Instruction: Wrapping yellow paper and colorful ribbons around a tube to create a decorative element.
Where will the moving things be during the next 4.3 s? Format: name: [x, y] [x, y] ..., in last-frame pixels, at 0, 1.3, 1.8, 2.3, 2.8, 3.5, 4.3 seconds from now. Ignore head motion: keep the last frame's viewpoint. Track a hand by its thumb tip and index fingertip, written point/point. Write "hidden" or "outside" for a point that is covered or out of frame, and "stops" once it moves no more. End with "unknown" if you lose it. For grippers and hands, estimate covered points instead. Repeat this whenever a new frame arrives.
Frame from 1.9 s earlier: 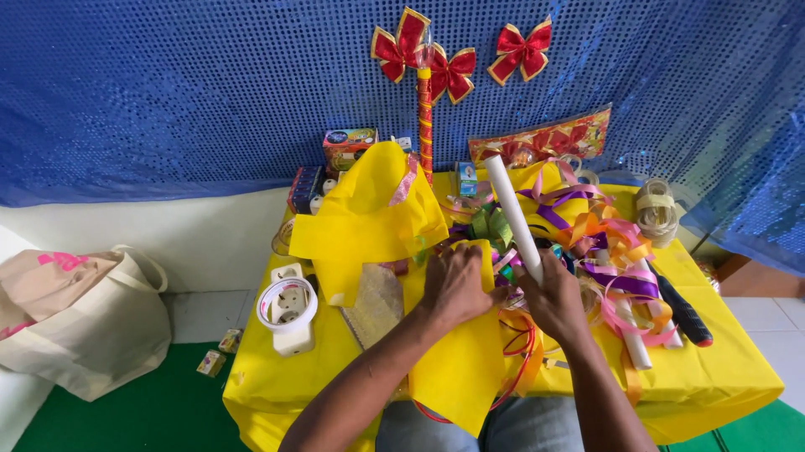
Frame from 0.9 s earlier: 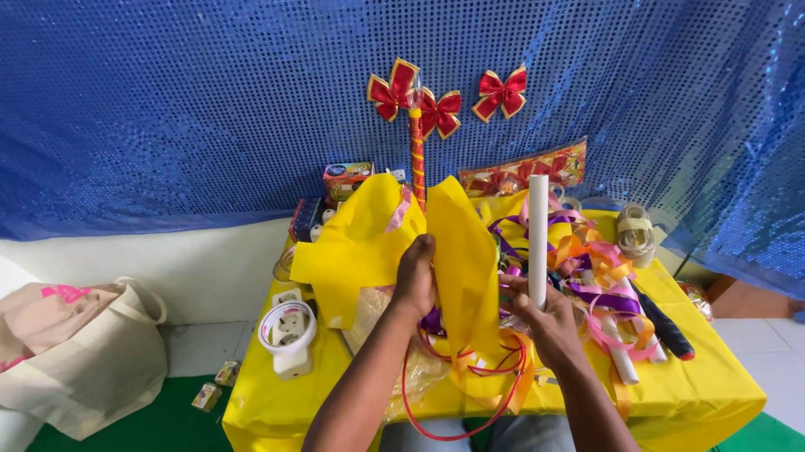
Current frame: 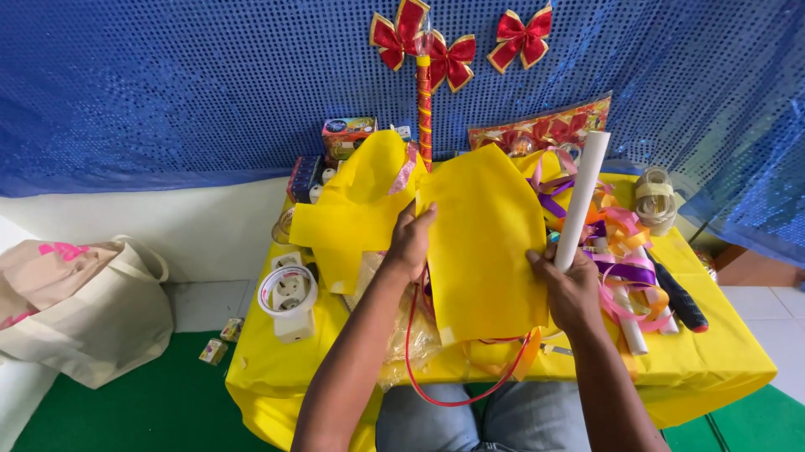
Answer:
white tube: [580, 202] [418, 265] [412, 264] [424, 263] [425, 262] [429, 259] [446, 246]
yellow paper sheet: [483, 245] [451, 233] [437, 223] [435, 222] [438, 225] [442, 221] [456, 226]
left hand: [431, 203]/[435, 193] [403, 214]/[403, 224] [377, 208]/[378, 216] [366, 211]/[384, 211] [354, 216]/[381, 203] [391, 219]/[394, 209] [400, 216]/[405, 207]
right hand: [530, 253]/[547, 260] [424, 308]/[435, 284] [476, 309]/[475, 295] [466, 309]/[460, 300] [469, 312]/[467, 295] [470, 311]/[477, 295] [490, 294]/[494, 281]

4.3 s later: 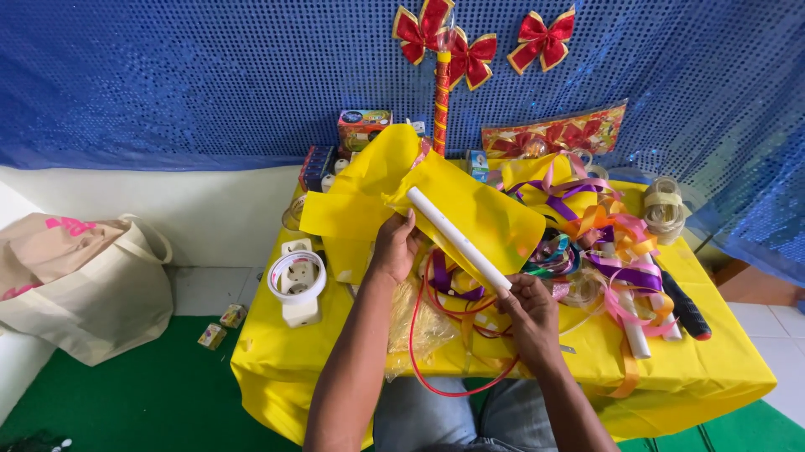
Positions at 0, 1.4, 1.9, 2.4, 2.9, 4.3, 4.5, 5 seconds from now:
left hand: [414, 209]/[419, 200] [385, 201]/[407, 197] [423, 217]/[421, 210] [412, 207]/[416, 206] [409, 207]/[414, 211] [410, 208]/[414, 201] [413, 208]/[415, 200] [405, 207]/[405, 201]

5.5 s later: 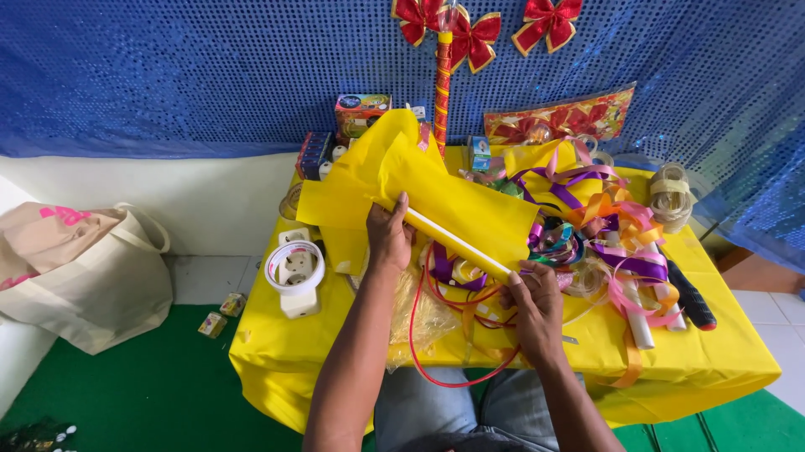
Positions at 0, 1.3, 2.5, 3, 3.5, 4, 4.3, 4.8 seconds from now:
yellow paper sheet: [458, 210] [465, 222] [471, 220] [466, 221] [474, 221] [462, 235] [470, 242] [475, 242]
left hand: [402, 189]/[397, 182] [420, 195]/[413, 182] [428, 200]/[427, 190] [421, 199]/[419, 191] [421, 203]/[421, 194] [441, 214]/[436, 195] [444, 224]/[438, 200] [448, 225]/[438, 192]
right hand: [517, 276]/[520, 260] [516, 273]/[513, 272] [515, 278]/[508, 294] [504, 277]/[500, 286] [514, 276]/[502, 292] [512, 282]/[502, 283] [550, 283]/[532, 303] [524, 275]/[508, 283]

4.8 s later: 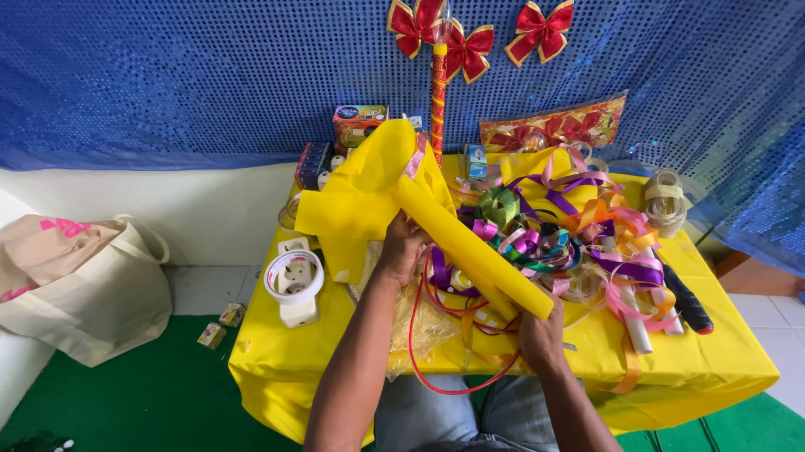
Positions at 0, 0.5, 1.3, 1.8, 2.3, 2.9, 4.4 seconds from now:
yellow paper sheet: [472, 249] [485, 259] [476, 241] [476, 242] [467, 248] [455, 255] [470, 238]
left hand: [444, 231]/[434, 199] [439, 234]/[429, 207] [418, 218]/[409, 190] [419, 219]/[411, 190] [421, 219]/[412, 188] [425, 212]/[411, 183] [438, 221]/[427, 202]
right hand: [520, 281]/[505, 288] [576, 278]/[549, 272] [523, 277]/[520, 298] [501, 285]/[495, 276] [506, 284]/[512, 279] [495, 294]/[495, 276] [524, 281]/[512, 287]

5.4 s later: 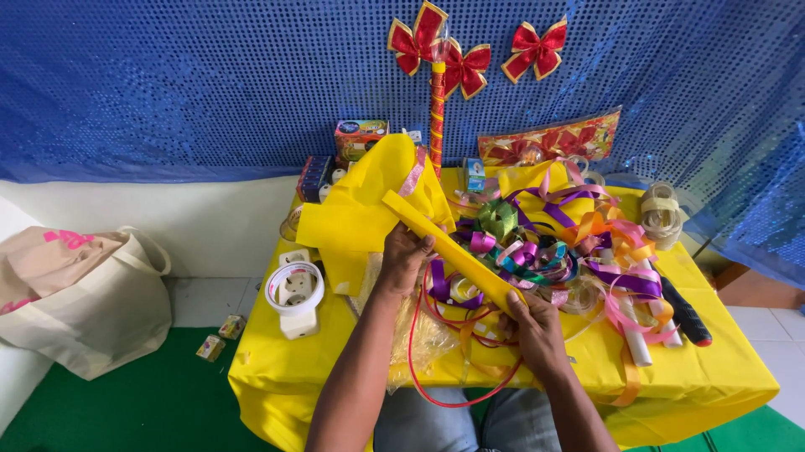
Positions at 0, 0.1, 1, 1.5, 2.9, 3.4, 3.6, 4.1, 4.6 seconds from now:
left hand: [434, 239]/[432, 215] [435, 237]/[432, 219] [439, 242]/[438, 215] [439, 242]/[440, 221] [441, 242]/[443, 225] [442, 240]/[439, 228] [442, 239]/[447, 224] [446, 246]/[445, 236] [446, 248]/[443, 225]
right hand: [512, 293]/[501, 315] [509, 295]/[494, 305] [504, 296]/[490, 316] [496, 299]/[484, 323] [495, 303]/[482, 319] [500, 297]/[486, 313] [496, 303]/[489, 294] [494, 303]/[482, 305] [497, 301]/[487, 318]

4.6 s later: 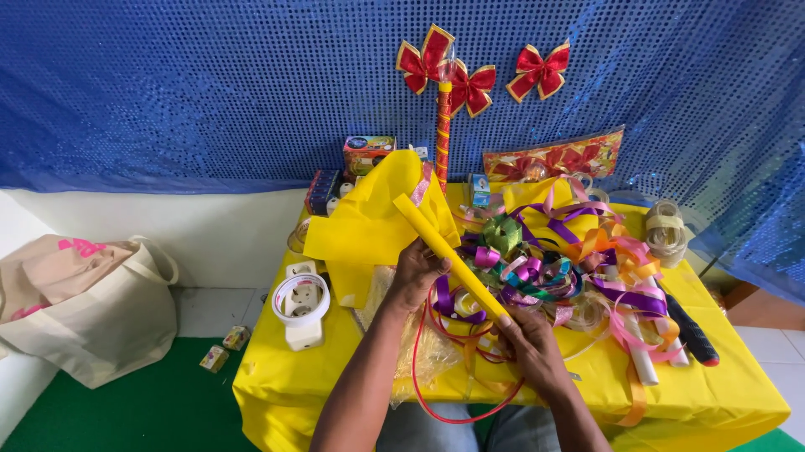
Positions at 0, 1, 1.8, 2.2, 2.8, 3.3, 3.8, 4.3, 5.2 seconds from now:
yellow paper sheet: [452, 259] [445, 257] [443, 252] [450, 254] [448, 262] [450, 254] [447, 243] [454, 250] [454, 249]
left hand: [450, 263]/[448, 239] [433, 240]/[426, 236] [425, 237]/[421, 227] [432, 243]/[428, 221] [427, 241]/[425, 229] [425, 238]/[423, 232] [418, 234]/[413, 231] [422, 233]/[413, 218] [419, 234]/[411, 227]
right hand: [501, 316]/[491, 333] [492, 327]/[495, 300] [514, 316]/[510, 310] [511, 316]/[504, 322] [512, 315]/[501, 312] [520, 295]/[508, 291] [516, 258]/[512, 246] [531, 254]/[521, 270] [532, 263]/[522, 273]

